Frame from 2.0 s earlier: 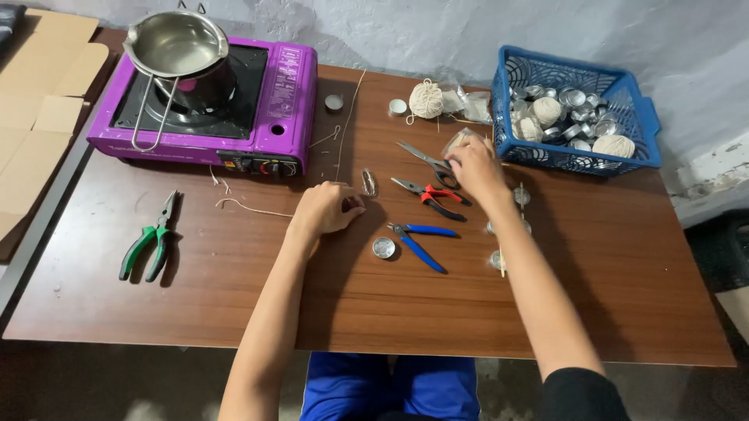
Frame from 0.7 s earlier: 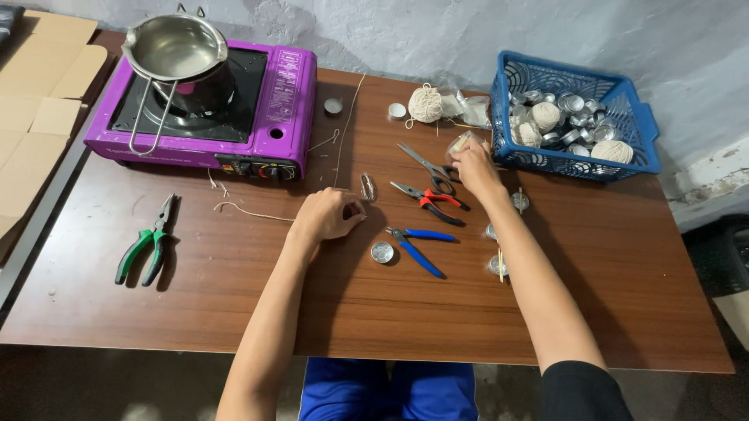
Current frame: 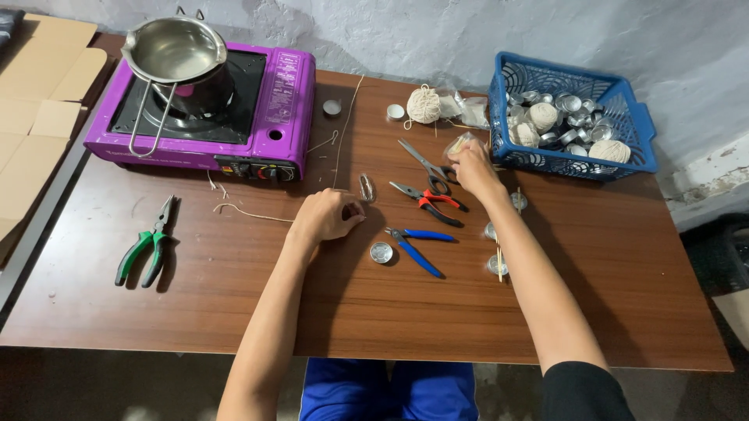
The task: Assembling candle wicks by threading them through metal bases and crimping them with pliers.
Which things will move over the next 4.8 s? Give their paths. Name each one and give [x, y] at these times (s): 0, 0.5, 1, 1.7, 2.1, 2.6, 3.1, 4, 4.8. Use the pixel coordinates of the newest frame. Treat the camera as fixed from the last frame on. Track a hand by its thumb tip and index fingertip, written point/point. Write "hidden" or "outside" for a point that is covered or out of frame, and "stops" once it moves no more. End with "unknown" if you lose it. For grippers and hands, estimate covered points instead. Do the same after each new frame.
wooden toothpicks: hidden hidden hidden hidden hidden hidden [433, 160] [414, 204] [414, 203]
left hand: [359, 222]/[357, 216] [359, 222]/[358, 215] [359, 222]/[358, 215] [359, 221]/[357, 215] [359, 221]/[357, 215] [360, 222]/[357, 216] [374, 189]/[371, 184] [414, 215]/[408, 210] [396, 196]/[397, 199]
right hand: [454, 168]/[449, 160] [454, 166]/[455, 159] [453, 164]/[453, 159] [459, 160]/[457, 161] [452, 163]/[448, 158] [449, 156]/[453, 156] [439, 151]/[434, 150] [416, 197]/[419, 189] [411, 208]/[412, 201]

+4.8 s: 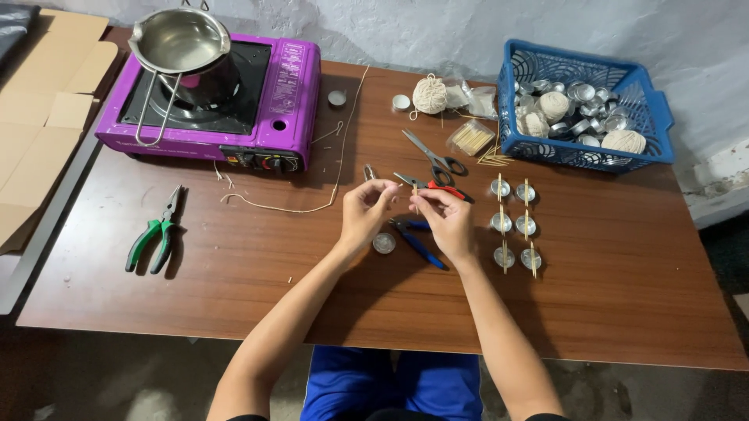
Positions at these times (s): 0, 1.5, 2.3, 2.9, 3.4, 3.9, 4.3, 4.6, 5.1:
wooden toothpicks: [415, 193] [399, 199] [396, 201] [401, 199] [403, 197] stops
left hand: [397, 186]/[399, 189] [394, 199]/[390, 194] [400, 203]/[400, 198] [403, 204]/[402, 198] [405, 198]/[406, 196] [412, 199]/[408, 192] [422, 213]/[406, 198] [404, 212]/[407, 210] [404, 208]/[408, 206]
right hand: [412, 198]/[413, 191] [404, 205]/[402, 196] [404, 204]/[400, 200] [406, 204]/[401, 194] [410, 200]/[406, 195] stops

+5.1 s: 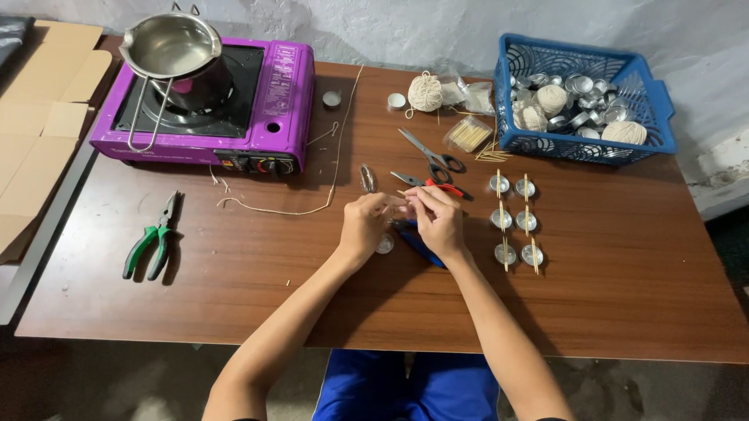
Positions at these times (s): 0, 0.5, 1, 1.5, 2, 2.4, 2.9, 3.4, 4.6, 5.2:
wooden toothpicks: [405, 195] [399, 199] [399, 205] [392, 209] [396, 199] [401, 198] [403, 197] [404, 195] [398, 204] [396, 205]
left hand: [401, 207]/[405, 205] [393, 196]/[389, 197] [398, 199]/[392, 196] [399, 197]/[395, 199] [391, 200]/[397, 188] [398, 199]/[393, 200] [402, 197]/[402, 196] [401, 202]/[399, 201] [396, 208]/[391, 204] [395, 201]/[397, 208]
right hand: [412, 197]/[404, 193] [410, 205]/[400, 198] [403, 210]/[395, 214] [399, 205]/[395, 207] [407, 198]/[400, 200] [409, 196]/[402, 196] [410, 197]/[404, 195] [414, 193]/[407, 192] [402, 205]/[399, 205] [404, 201]/[400, 205]

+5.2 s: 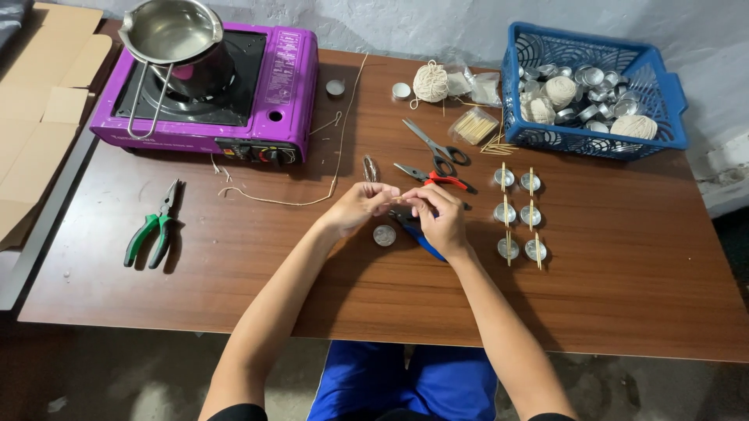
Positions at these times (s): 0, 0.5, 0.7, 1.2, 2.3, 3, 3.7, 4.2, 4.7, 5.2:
wooden toothpicks: [399, 198] [407, 190] [407, 188] [407, 187] [406, 188] [404, 194] [406, 191] [403, 189] [385, 175] [392, 176]
left hand: [398, 193]/[399, 201] [410, 199]/[407, 187] [406, 196]/[403, 193] [405, 194]/[403, 190] [407, 194]/[405, 195] [406, 196]/[402, 191] [405, 192]/[404, 189] [411, 188]/[411, 186] [389, 178]/[392, 169] [393, 183]/[393, 177]
right hand: [407, 193]/[403, 197] [416, 188]/[410, 188] [417, 187]/[410, 188] [415, 187]/[409, 188] [415, 188]/[407, 188] [410, 194]/[403, 194] [411, 190]/[407, 184] [409, 193]/[410, 180] [438, 209]/[447, 193] [442, 186]/[452, 187]

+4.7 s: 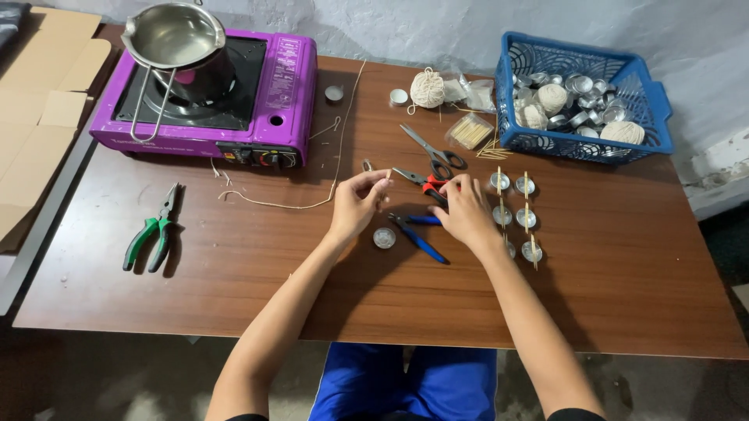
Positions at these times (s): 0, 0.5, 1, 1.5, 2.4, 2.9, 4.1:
red-handled pliers: [429, 185] [436, 179] [424, 201] stops
wooden toothpicks: [385, 178] [392, 179] [396, 177] [393, 175] [397, 178] [400, 179] [404, 175]
right hand: [436, 212]/[445, 195] [440, 189]/[450, 190] [431, 211]/[433, 215] [427, 212]/[429, 213] [416, 210]/[426, 223] stops

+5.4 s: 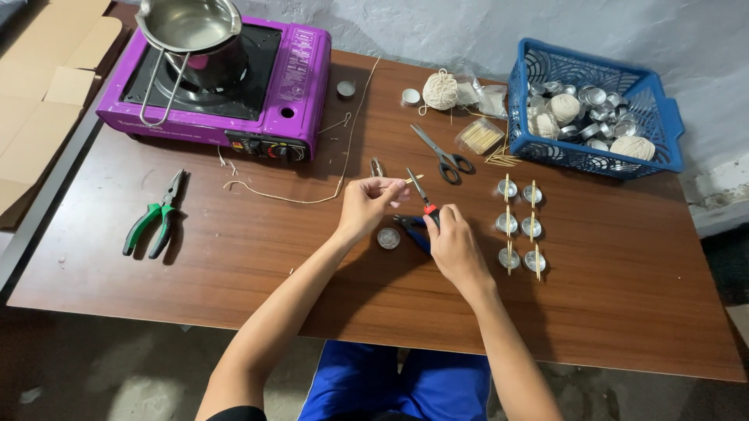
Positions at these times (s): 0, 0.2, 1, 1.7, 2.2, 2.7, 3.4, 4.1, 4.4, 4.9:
red-handled pliers: [429, 209] [432, 212] [430, 208] [429, 208] [425, 207] [434, 186] stops
wooden toothpicks: [412, 179] [413, 182] [412, 182] [411, 181] [407, 178] [365, 151] [366, 163] [351, 147] stops
short wick with metal base: hidden hidden hidden hidden hidden [355, 213] [355, 213] [364, 214] [368, 214] [374, 214]
left hand: [407, 183]/[408, 181] [407, 188]/[410, 185] [408, 189]/[410, 188] [408, 187]/[409, 185] [403, 186]/[405, 183] [360, 155]/[366, 155] [371, 161]/[366, 157] [342, 145]/[339, 142] [335, 144]/[334, 139] [342, 145]/[336, 141]
right hand: [423, 218]/[437, 226] [425, 220]/[438, 228] [425, 216]/[436, 226] [424, 217]/[437, 226] [423, 215]/[435, 222] [427, 196]/[447, 199] [394, 203]/[403, 196] [360, 220]/[365, 214] [372, 218]/[369, 216] [377, 217]/[377, 212]

